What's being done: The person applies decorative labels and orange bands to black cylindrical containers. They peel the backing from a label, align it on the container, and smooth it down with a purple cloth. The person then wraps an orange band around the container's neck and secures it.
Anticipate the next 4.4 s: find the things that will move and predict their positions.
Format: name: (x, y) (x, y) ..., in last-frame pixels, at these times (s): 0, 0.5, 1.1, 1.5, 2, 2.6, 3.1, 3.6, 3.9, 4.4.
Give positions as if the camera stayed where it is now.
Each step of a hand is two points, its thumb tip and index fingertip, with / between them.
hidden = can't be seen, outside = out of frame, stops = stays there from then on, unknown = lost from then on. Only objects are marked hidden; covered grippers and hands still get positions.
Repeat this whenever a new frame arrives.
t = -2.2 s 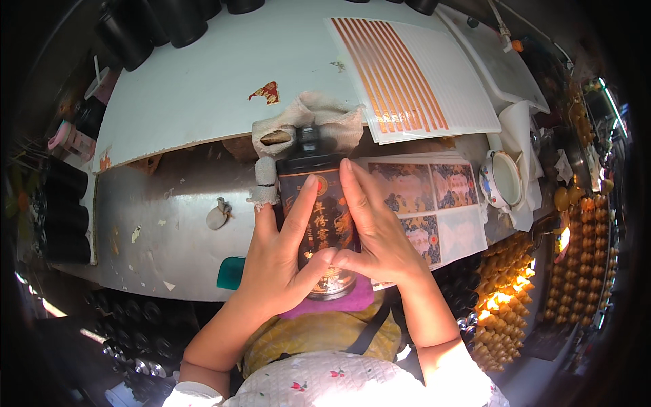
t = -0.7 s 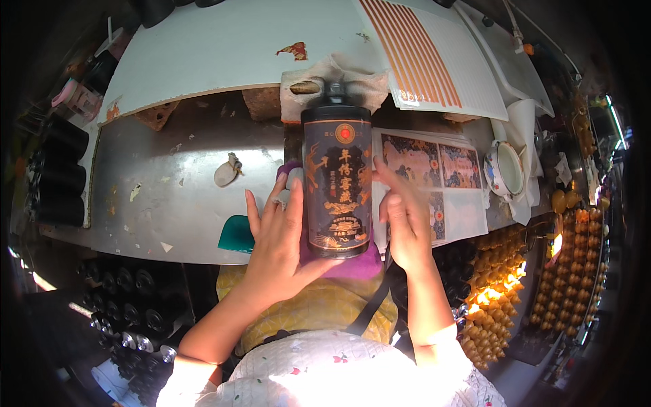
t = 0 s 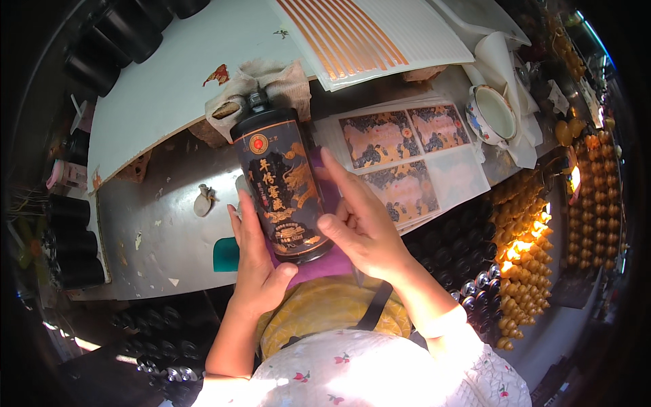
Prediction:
black bottle with decorative label: (282, 183) (282, 183) (284, 183) (283, 184) (285, 184) (280, 187) (276, 188) (266, 177) stops
blue plastic scraper: (357, 275) (356, 271) (378, 228) (333, 205) (339, 190) (305, 148) (319, 187) (343, 200) (339, 220) (324, 165)
left hand: (301, 264)/(242, 191) (301, 255)/(239, 189) (323, 258)/(241, 194) (324, 256)/(247, 191) (326, 260)/(246, 194) (323, 263)/(245, 200) (316, 266)/(233, 198) (302, 247)/(330, 248) (304, 251)/(312, 264) (302, 245)/(309, 242)
right hand: (321, 218)/(329, 156) (322, 199)/(318, 159) (391, 161)/(365, 151) (336, 207)/(338, 173) (337, 191)/(348, 167) (308, 148)/(315, 118) (316, 193)/(329, 160) (346, 194)/(357, 175) (334, 228)/(340, 201) (317, 176)/(334, 152)

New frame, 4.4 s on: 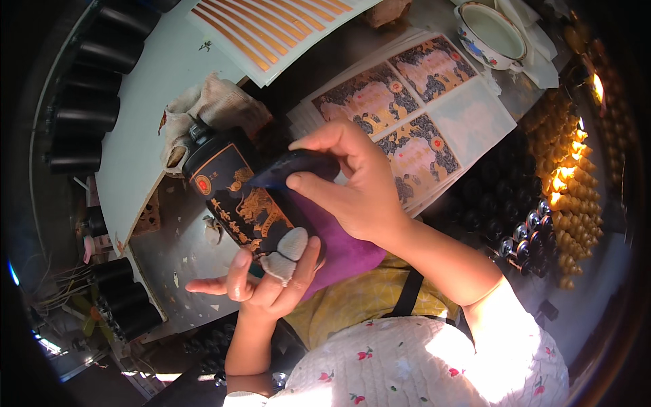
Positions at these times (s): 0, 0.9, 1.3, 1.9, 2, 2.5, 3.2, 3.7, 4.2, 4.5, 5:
black bottle with decorative label: (246, 198) (243, 197) (253, 207) (282, 194) (284, 191) (290, 184) (290, 183) (290, 184) (267, 199) (259, 197) (254, 208)
blue plastic scraper: (293, 170) (328, 206) (248, 172) (231, 191) (289, 289) (264, 244) (270, 264) (265, 164) (272, 34) (320, 112) (398, 78)
left hand: (310, 252)/(313, 249) (321, 254)/(330, 262) (303, 256)/(213, 251) (314, 251)/(258, 212) (314, 251)/(255, 213) (318, 258)/(253, 217) (321, 258)/(250, 227) (323, 259)/(254, 226) (331, 283)/(258, 227) (332, 237)/(268, 151) (237, 276)/(212, 210)
right hand: (291, 184)/(298, 152) (329, 214)/(331, 192) (257, 182)/(247, 156) (266, 209)/(244, 202) (307, 274)/(286, 277) (277, 242)/(254, 230) (296, 269)/(268, 266) (228, 200)/(199, 187) (264, 33)/(276, 6) (318, 103)/(325, 61) (379, 13)/(374, 31)

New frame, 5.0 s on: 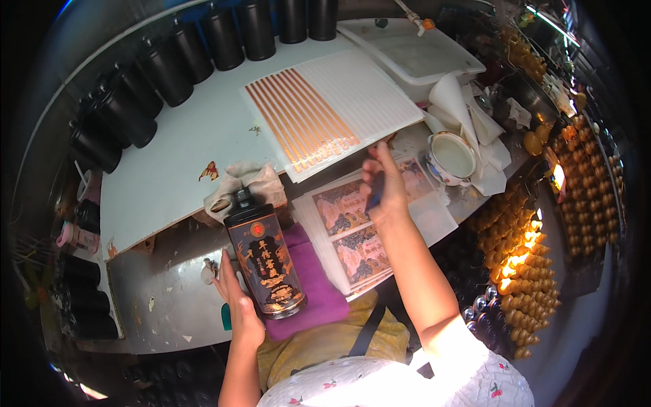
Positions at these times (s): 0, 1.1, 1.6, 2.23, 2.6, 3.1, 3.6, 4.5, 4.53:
blue plastic scraper: (375, 191) (378, 161) (352, 232) (359, 227) (363, 220) (364, 221) (367, 220) (340, 234) (341, 235)
orange band strip: (328, 104) (341, 106) (271, 228) (271, 213) (279, 209) (292, 212) (301, 210) (282, 211) (282, 211)
left hand: (245, 303)/(221, 254) (232, 281)/(200, 232) (240, 272)/(234, 268) (229, 232)/(226, 234) (231, 232)/(228, 233) (224, 238)/(213, 234) (307, 276)/(260, 228) (311, 304)/(242, 252) (311, 305)/(241, 252)
right hand: (374, 144)/(367, 154) (372, 108)/(372, 111) (332, 176)/(347, 179) (347, 182)/(361, 177) (353, 179)/(366, 176) (355, 179)/(365, 176) (360, 177)/(371, 176) (333, 190)/(344, 177) (333, 190)/(344, 177)

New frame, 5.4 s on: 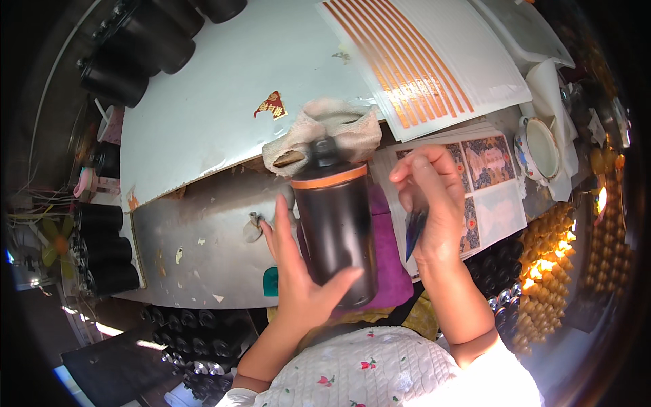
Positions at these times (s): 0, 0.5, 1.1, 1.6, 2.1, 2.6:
blue plastic scraper: (414, 230) (381, 238) (386, 259) (396, 256) (391, 254) (391, 239)
left hand: (361, 272)/(281, 202) (348, 254)/(278, 184) (348, 256)/(283, 184) (352, 256)/(282, 184) (351, 256)/(285, 186) (350, 260)/(298, 191)
right hand: (414, 162)/(413, 159) (358, 193)/(362, 167) (361, 192)/(369, 183) (371, 186)/(376, 182) (368, 185)/(370, 181) (373, 173)/(374, 175)

